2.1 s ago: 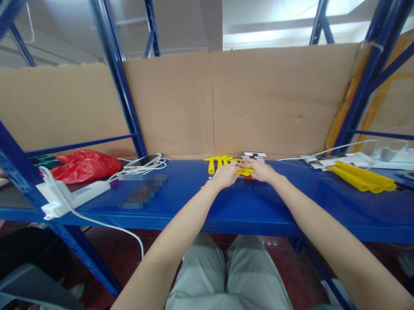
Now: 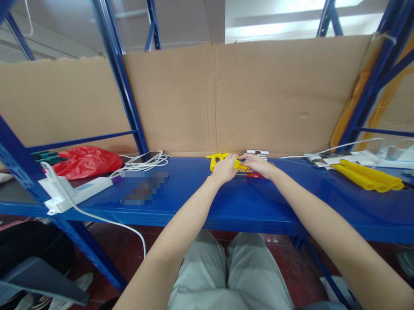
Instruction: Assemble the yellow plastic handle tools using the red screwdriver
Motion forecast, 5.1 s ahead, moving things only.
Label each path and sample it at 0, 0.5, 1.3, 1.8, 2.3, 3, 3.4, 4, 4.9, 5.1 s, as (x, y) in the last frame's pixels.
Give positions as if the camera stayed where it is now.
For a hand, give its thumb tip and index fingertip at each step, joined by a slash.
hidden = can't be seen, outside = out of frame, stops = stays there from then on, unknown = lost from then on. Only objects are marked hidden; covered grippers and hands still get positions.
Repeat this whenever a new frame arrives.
yellow plastic T-shaped scraper handle: (237, 164) (251, 157) (204, 159) stops
left hand: (236, 168)/(238, 158) (238, 168)/(241, 157) (206, 164)/(203, 161) (210, 168)/(209, 164) (209, 168)/(212, 164) (213, 169)/(213, 166) (211, 167)/(214, 162) (212, 163)/(215, 159) (216, 161)/(221, 158) (215, 162)/(221, 158)
right hand: (241, 166)/(235, 162) (269, 149)/(268, 147) (257, 157)/(253, 157) (255, 158)/(252, 159) (255, 165)/(250, 165) (255, 167)/(249, 169) (255, 170)/(251, 171) (255, 170)/(250, 174) unknown

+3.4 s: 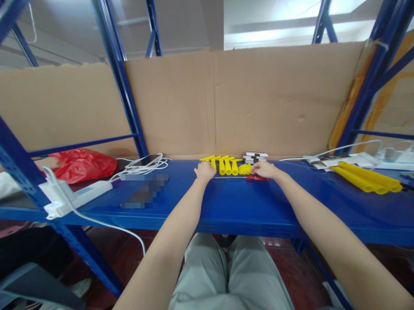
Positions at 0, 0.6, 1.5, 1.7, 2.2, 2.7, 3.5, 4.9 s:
yellow plastic T-shaped scraper handle: (365, 174) (365, 174) (365, 174) (361, 170) (348, 144) (245, 137) (229, 155) (212, 157)
black and white cardboard sleeve: hidden hidden hidden hidden (323, 140) (230, 130) (229, 152) (237, 162)
left hand: (211, 169)/(213, 165) (212, 166)/(215, 162) (215, 164)/(220, 160) (215, 164)/(220, 160) (216, 162)/(221, 158) (223, 151)/(213, 144) (226, 153)/(227, 154) (212, 150)/(214, 154)

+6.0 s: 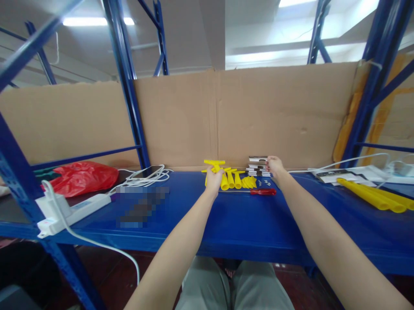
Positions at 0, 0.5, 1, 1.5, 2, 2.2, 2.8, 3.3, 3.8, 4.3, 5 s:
yellow plastic T-shaped scraper handle: (216, 170) (216, 171) (218, 175) (219, 180) (220, 191) (218, 193) stops
black and white cardboard sleeve: (258, 159) (261, 168) stops
red screwdriver: (260, 192) (260, 192) (260, 192) (257, 193) (261, 189) (266, 184) (271, 176) (271, 175) (269, 177) (270, 177) (269, 181)
right hand: (264, 160)/(265, 157) (260, 165)/(259, 160) (256, 172)/(255, 172) (258, 196)/(258, 195) (264, 193)/(263, 191) (269, 187)/(268, 186) (273, 179)/(268, 177) (273, 178)/(267, 176) (268, 175)/(268, 174) (270, 178)/(268, 178) (270, 181)/(269, 181)

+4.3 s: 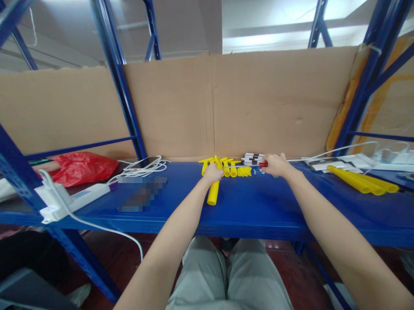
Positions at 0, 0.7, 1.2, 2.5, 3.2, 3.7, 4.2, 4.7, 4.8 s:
right hand: (264, 166)/(263, 167) (264, 169)/(263, 169) (264, 171)/(264, 171) (262, 177)/(265, 178) (262, 175)/(265, 175) stops

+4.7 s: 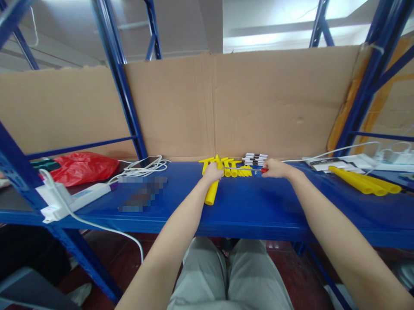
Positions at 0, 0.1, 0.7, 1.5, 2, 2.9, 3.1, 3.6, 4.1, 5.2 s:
yellow plastic T-shaped scraper handle: (213, 183) (213, 183) (213, 183) (217, 185) (220, 186) (219, 186) (219, 186) (221, 187) (246, 180) (209, 180)
red screwdriver: (264, 170) (264, 170) (265, 170) (248, 181) (254, 181) stops
thin metal scraper blade: hidden hidden hidden hidden (273, 172) hidden hidden (268, 173) (263, 171) hidden
left hand: (219, 173)/(222, 172) (219, 173)/(221, 171) (219, 173)/(222, 172) (226, 172)/(227, 173) (232, 174)/(234, 175) (229, 172)/(229, 171) (230, 172)/(229, 171) (234, 174)/(235, 174) (255, 171)/(257, 170) (215, 163)/(215, 157)
right hand: (264, 175)/(267, 175) (264, 174)/(268, 175) (265, 175)/(269, 175) (245, 184)/(244, 182) (237, 170)/(235, 170) (263, 166)/(261, 169) (269, 172)/(266, 174) (268, 172)/(266, 174) (269, 170)/(266, 172) (251, 175)/(258, 178)

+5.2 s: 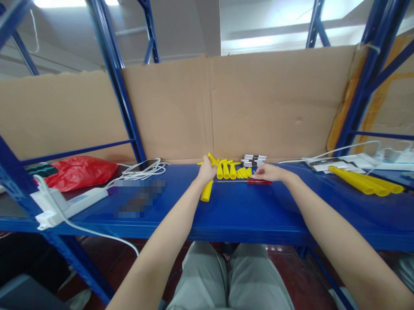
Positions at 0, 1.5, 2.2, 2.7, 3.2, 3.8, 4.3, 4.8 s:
red screwdriver: (257, 182) (258, 168) stops
left hand: (214, 165)/(213, 158) (215, 173)/(213, 167) stops

